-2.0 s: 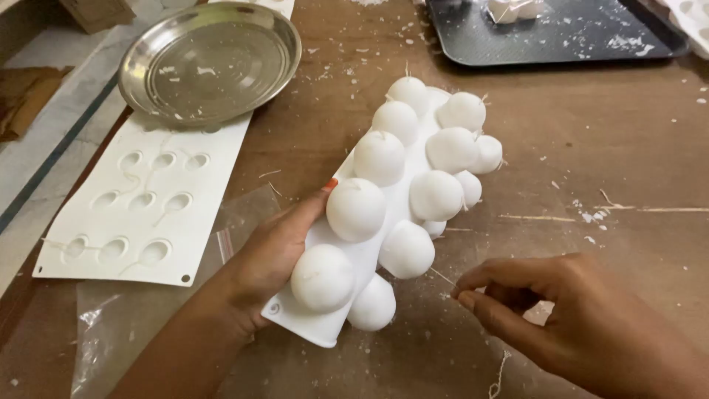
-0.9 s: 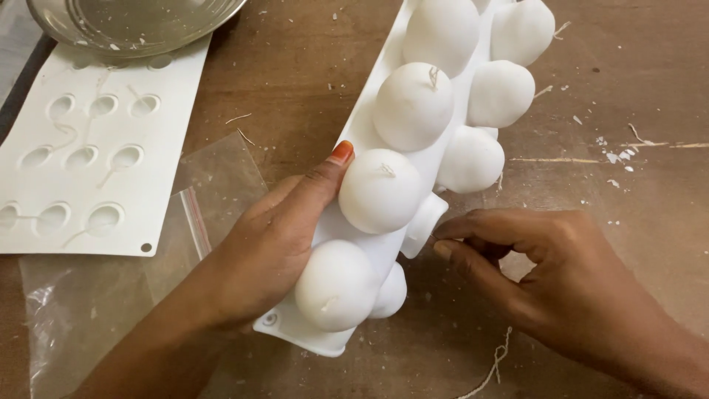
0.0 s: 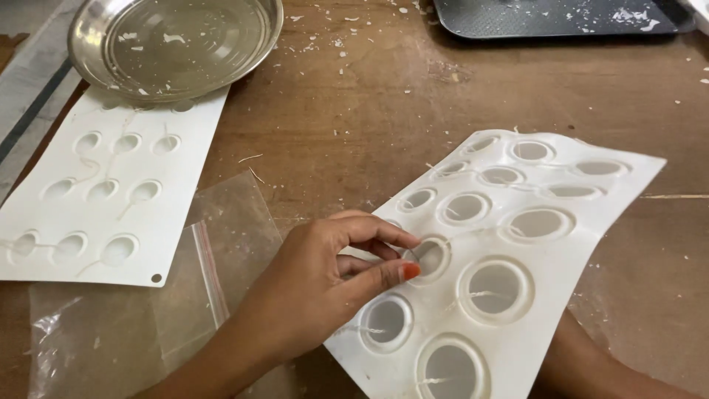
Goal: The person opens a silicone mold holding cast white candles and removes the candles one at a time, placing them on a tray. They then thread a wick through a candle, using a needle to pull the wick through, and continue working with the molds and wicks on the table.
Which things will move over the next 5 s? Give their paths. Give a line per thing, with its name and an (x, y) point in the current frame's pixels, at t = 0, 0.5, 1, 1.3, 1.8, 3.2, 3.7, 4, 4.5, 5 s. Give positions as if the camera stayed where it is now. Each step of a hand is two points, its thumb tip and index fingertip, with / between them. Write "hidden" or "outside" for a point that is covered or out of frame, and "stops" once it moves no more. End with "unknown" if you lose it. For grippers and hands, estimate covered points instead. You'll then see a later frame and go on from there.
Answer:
white silicone mold with round cavities and wicks: (487, 255) (467, 259) (482, 261) (481, 267) (482, 261) (486, 246) (486, 217) (492, 198) (494, 198) (469, 221)
long metal needle: (408, 253) (400, 244) (392, 236) (383, 229) (369, 237) (351, 212) hidden hidden hidden (359, 225)
left hand: (409, 268)/(416, 250) (370, 237)/(386, 236) (347, 227)/(358, 217) (335, 195)/(343, 204) (425, 256)/(416, 245) (387, 214)/(382, 224) (416, 248)/(389, 237) (425, 263)/(397, 234) (441, 294)/(440, 262) (401, 235)/(389, 234)

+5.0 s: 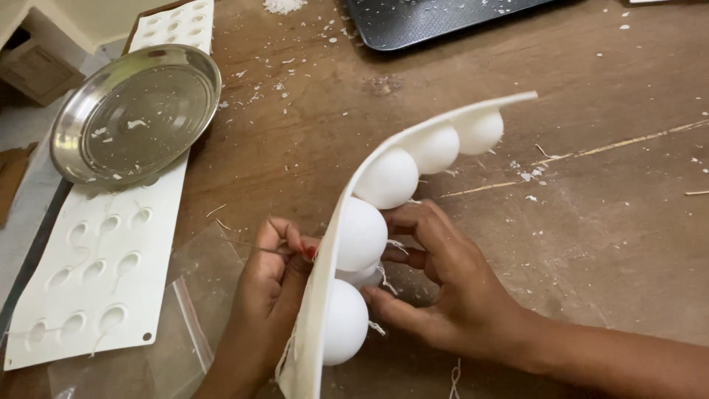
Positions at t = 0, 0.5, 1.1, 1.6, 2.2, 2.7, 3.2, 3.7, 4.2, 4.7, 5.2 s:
white silicone mold with round cavities and wicks: (363, 222) (361, 234) (363, 232) (355, 230) (359, 233) (359, 233) (362, 237) (363, 235) (359, 237) (368, 234) (374, 238)
long metal needle: (271, 250) (261, 242) (269, 242) (264, 238) (263, 239) (263, 242) stops
left hand: (312, 249)/(306, 251) (321, 256)/(313, 251) (326, 259)/(326, 246) (327, 260)/(315, 248) (321, 254)/(319, 253) (320, 246)/(324, 256) (321, 249)/(322, 262) (323, 249)/(324, 263) (323, 253)/(324, 259) (324, 256)/(327, 256) (319, 252)/(323, 258)
right hand: (367, 300)/(371, 222) (360, 302)/(372, 237) (360, 300)/(368, 237) (377, 276)/(379, 250) (376, 282)/(376, 250) (394, 287)/(390, 260) (391, 282)/(382, 248) (388, 282)/(380, 246) (365, 299)/(360, 239) (363, 294)/(363, 238) (368, 301)/(368, 234)

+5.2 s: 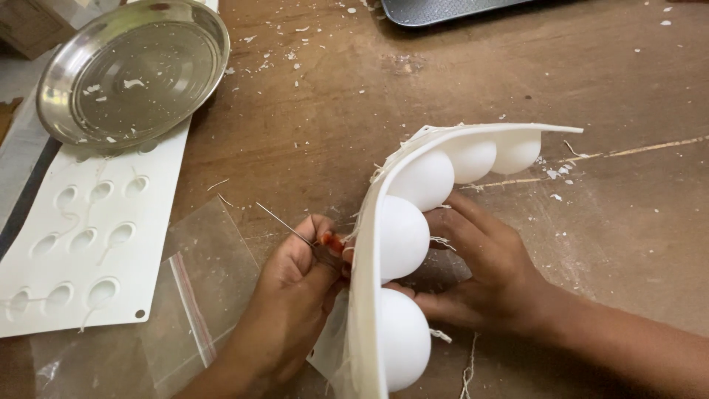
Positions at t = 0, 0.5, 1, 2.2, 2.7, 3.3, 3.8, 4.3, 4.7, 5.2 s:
white silicone mold with round cavities and wicks: (397, 227) (424, 248) (427, 273) (423, 230) (451, 237) (455, 251) stops
long metal needle: (285, 225) hidden hidden hidden (326, 183) (353, 186) (380, 181) (429, 173) (492, 152) (536, 77)
left hand: (342, 237)/(344, 243) (331, 255)/(336, 259) (347, 320)/(369, 327) (259, 221)/(274, 219) (278, 213)/(272, 203) (340, 188)/(333, 180) (341, 160)/(345, 152) (420, 132)/(415, 131) (352, 181)/(343, 161) (356, 233)/(343, 230)
right hand: (392, 293)/(402, 222) (382, 387)/(404, 302) (611, 338)/(608, 345) (551, 150)/(562, 154) (564, 166)/(587, 148) (573, 133)/(589, 120) (529, 162)/(547, 136) (463, 193)/(442, 174) (488, 161)/(470, 148) (531, 128)/(528, 108)

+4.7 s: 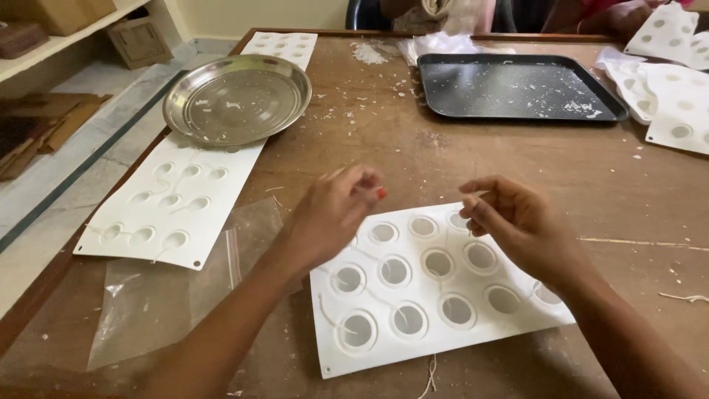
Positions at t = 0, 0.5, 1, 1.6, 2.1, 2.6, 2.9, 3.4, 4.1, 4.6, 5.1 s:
long metal needle: (476, 199) (510, 159) (514, 157) (521, 158) (563, 191) (554, 192) hidden hidden hidden hidden hidden
left hand: (382, 193)/(377, 182) (373, 234)/(364, 231) (366, 207)/(356, 207) (372, 210)/(354, 196) (350, 221)/(301, 275) (316, 213)/(310, 220) (332, 202)/(306, 193) (362, 208)/(334, 192) (351, 329)/(335, 293) (375, 308)/(380, 293) unknown
right hand: (473, 204)/(463, 196) (503, 189)/(504, 177) (517, 181)/(511, 177) (528, 179)/(525, 188) (554, 205)/(556, 230) (551, 218)/(571, 231) (478, 247)/(482, 240) (452, 281)/(444, 276) outside (545, 355)/(551, 358) (529, 357)/(539, 359)

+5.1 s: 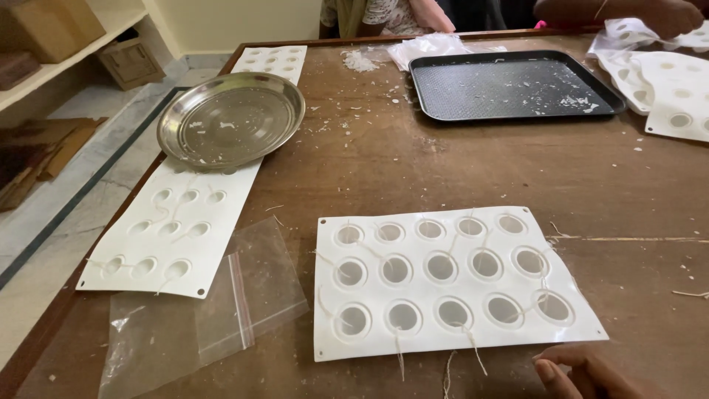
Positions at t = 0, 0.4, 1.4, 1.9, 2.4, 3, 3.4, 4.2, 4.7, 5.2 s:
long metal needle: hidden hidden hidden hidden hidden (525, 268) (516, 278) (534, 241) (473, 265) (568, 245)
right hand: (546, 356)/(556, 358) (558, 355)/(565, 362) (565, 365)/(572, 376) (566, 368)/(575, 373) unknown

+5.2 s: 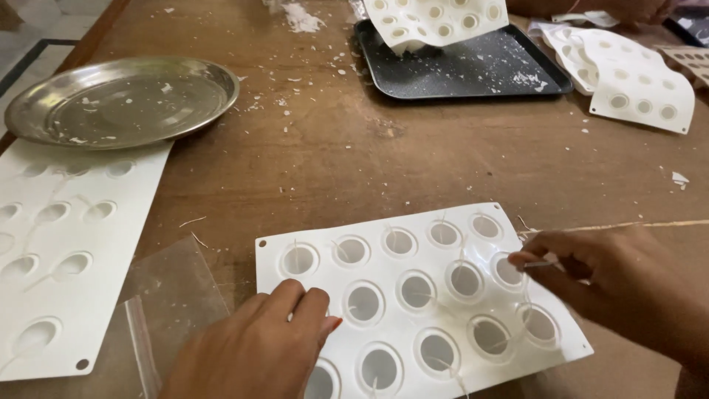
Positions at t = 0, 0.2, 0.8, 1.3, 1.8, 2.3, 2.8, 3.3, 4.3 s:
long metal needle: (539, 264) (560, 240) (490, 288) (575, 248) (567, 238) (536, 278) (610, 285) (553, 339) outside
left hand: (333, 340)/(304, 330) (326, 334)/(297, 329) (329, 335)/(301, 321) (311, 322)/(295, 291) (306, 322)/(288, 294) (305, 325)/(291, 294) (309, 331)/(292, 301) (319, 333)/(300, 320) (340, 359)/(310, 342)
right hand: (514, 280)/(515, 274) (543, 262)/(542, 244) (497, 289)/(496, 273) (561, 263)/(557, 252) (542, 253)/(550, 246) (534, 298)/(558, 300) (612, 305)/(632, 323) (549, 350)/(536, 334) outside

